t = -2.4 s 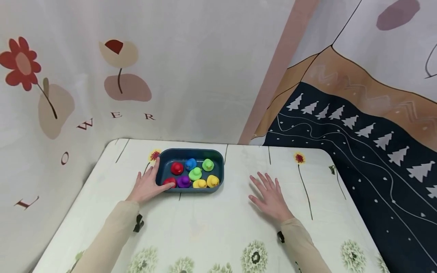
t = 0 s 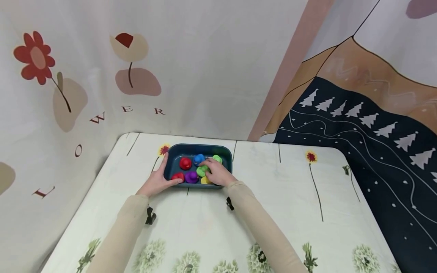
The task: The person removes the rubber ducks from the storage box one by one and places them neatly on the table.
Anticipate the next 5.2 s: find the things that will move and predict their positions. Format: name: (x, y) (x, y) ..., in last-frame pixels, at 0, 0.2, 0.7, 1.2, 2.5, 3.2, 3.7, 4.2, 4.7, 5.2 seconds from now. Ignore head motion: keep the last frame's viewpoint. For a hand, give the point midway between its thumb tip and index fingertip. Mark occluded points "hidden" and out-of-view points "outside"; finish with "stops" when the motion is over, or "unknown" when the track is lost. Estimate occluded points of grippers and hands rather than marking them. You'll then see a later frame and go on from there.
green rubber duck: (201, 171) (202, 171) (202, 170) (201, 166) (228, 158) (243, 161) (251, 166) (255, 163) stops
right hand: (195, 169) (196, 169) (196, 170) (196, 167) (223, 158) (239, 161) (247, 165) (251, 163) (252, 163) (257, 156)

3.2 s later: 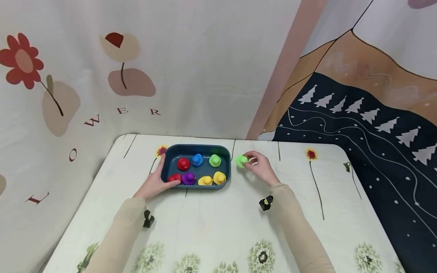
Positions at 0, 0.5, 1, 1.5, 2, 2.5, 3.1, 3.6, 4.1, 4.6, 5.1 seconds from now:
green rubber duck: (242, 161) (250, 165) (253, 163) stops
right hand: (238, 160) (246, 165) (250, 162) (250, 162) (256, 155) (246, 157) (228, 162) (211, 167) (198, 173) (192, 179) (195, 182)

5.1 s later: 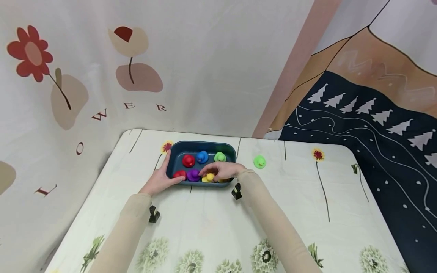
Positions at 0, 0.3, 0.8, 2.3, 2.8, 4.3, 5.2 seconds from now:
yellow rubber duck: (208, 178) (208, 178) (207, 174) (234, 166) (247, 163) (274, 162) (274, 163)
right hand: (200, 179) (199, 179) (199, 173) (227, 162) (241, 161) (270, 160) (270, 162)

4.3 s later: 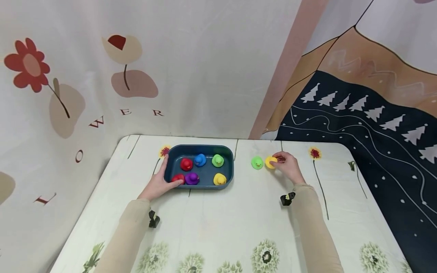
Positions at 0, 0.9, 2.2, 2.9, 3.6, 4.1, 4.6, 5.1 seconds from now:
right hand: (267, 160) (267, 163) (260, 159) (226, 170) (213, 178) (213, 179) (211, 181) (209, 181)

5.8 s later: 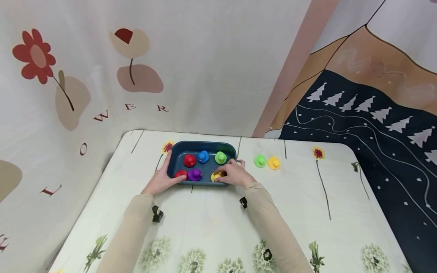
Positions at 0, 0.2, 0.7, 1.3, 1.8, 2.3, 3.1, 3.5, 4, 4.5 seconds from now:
yellow rubber duck: (217, 177) (217, 176) (217, 171) (223, 168) (236, 167) (252, 165) (274, 171) (282, 171) (288, 171) (291, 167)
right hand: (208, 179) (209, 178) (210, 172) (217, 168) (230, 168) (246, 166) (269, 170) (278, 170) (285, 170) (287, 166)

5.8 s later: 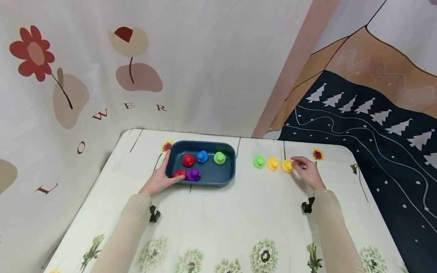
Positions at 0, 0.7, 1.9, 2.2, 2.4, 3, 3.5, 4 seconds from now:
right hand: (287, 161) (280, 157) (240, 166) (233, 160) (228, 158) (214, 153) (207, 152) (204, 154)

